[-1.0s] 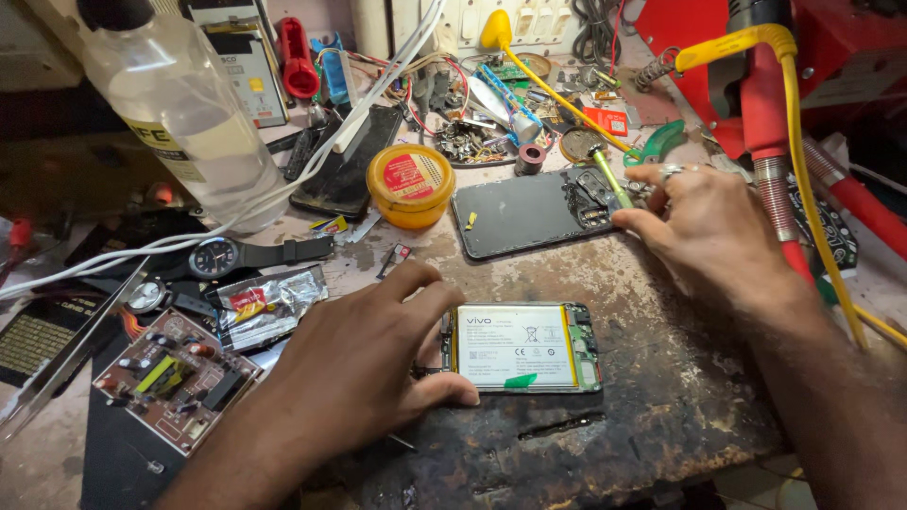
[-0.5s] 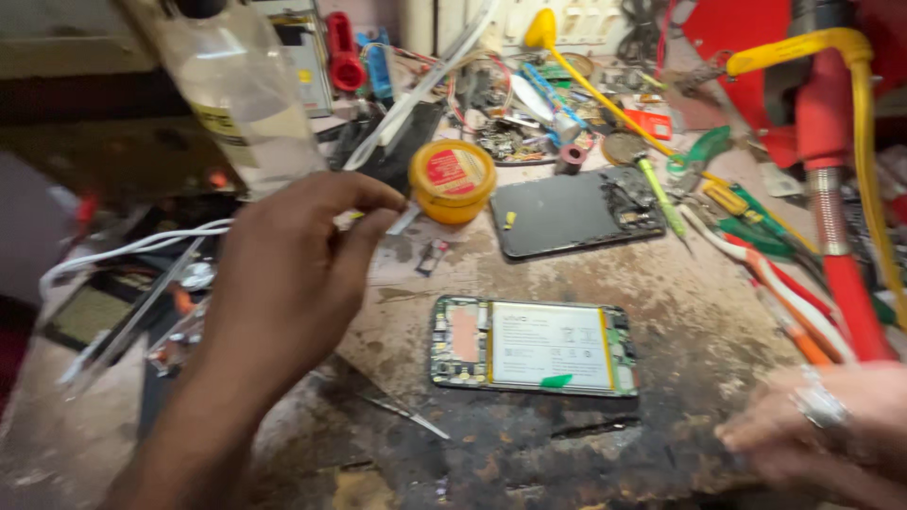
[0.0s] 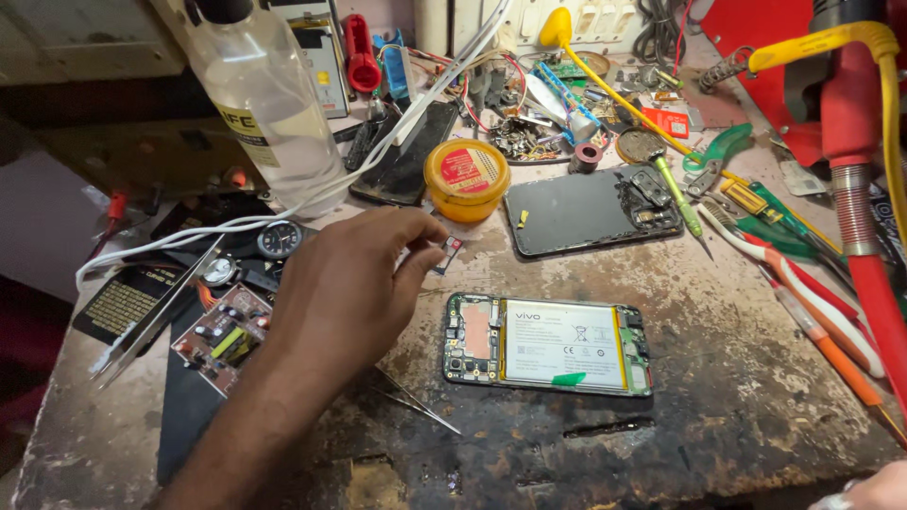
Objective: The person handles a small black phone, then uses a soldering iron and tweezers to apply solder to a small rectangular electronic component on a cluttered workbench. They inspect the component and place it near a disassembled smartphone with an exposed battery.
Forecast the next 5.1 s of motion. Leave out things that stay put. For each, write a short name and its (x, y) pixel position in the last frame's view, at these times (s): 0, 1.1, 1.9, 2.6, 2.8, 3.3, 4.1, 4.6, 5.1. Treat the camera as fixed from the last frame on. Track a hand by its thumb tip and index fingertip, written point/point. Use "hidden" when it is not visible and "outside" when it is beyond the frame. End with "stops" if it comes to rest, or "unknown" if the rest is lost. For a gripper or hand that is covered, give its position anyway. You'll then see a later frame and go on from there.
left hand: (441, 255)/(439, 236) (476, 373)/(475, 289) (470, 372)/(461, 279) (472, 365)/(468, 270) (470, 365)/(465, 271) (471, 367)/(469, 268) (475, 367)/(473, 271) (470, 369)/(498, 309) (494, 379)/(500, 319)
right hand: (713, 485)/(703, 460) (520, 317)/(512, 304) (525, 324)/(499, 308) (532, 327)/(508, 310) (527, 322)/(499, 308) (550, 322)/(503, 311) (556, 338)/(502, 309) (602, 285)/(577, 277) (686, 331)/(664, 315)

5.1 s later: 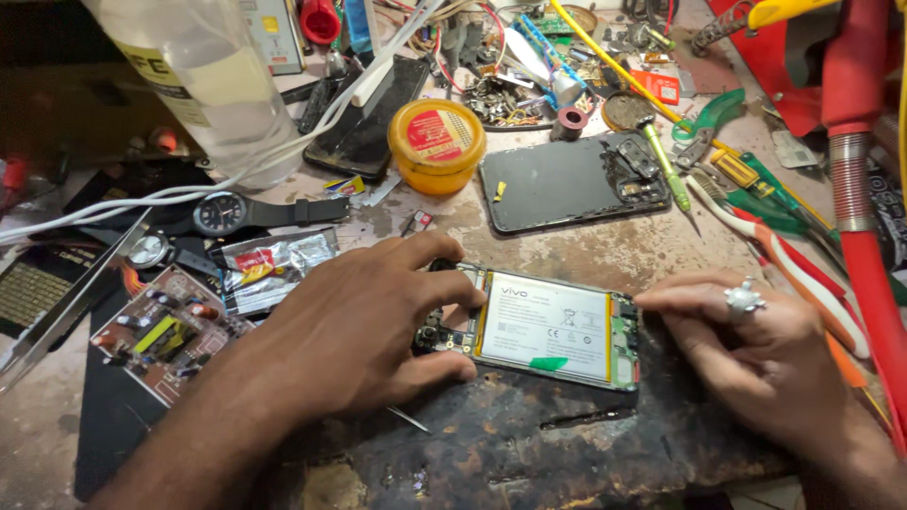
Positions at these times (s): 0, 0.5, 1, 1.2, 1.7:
left hand: (466, 373)/(473, 306) (465, 372)/(464, 257) (478, 381)/(482, 281) (465, 386)/(482, 297) (447, 386)/(464, 351)
right hand: (674, 316)/(651, 299) (647, 344)/(631, 310) (648, 334)/(631, 303) (659, 331)/(635, 306) (656, 328)/(635, 304)

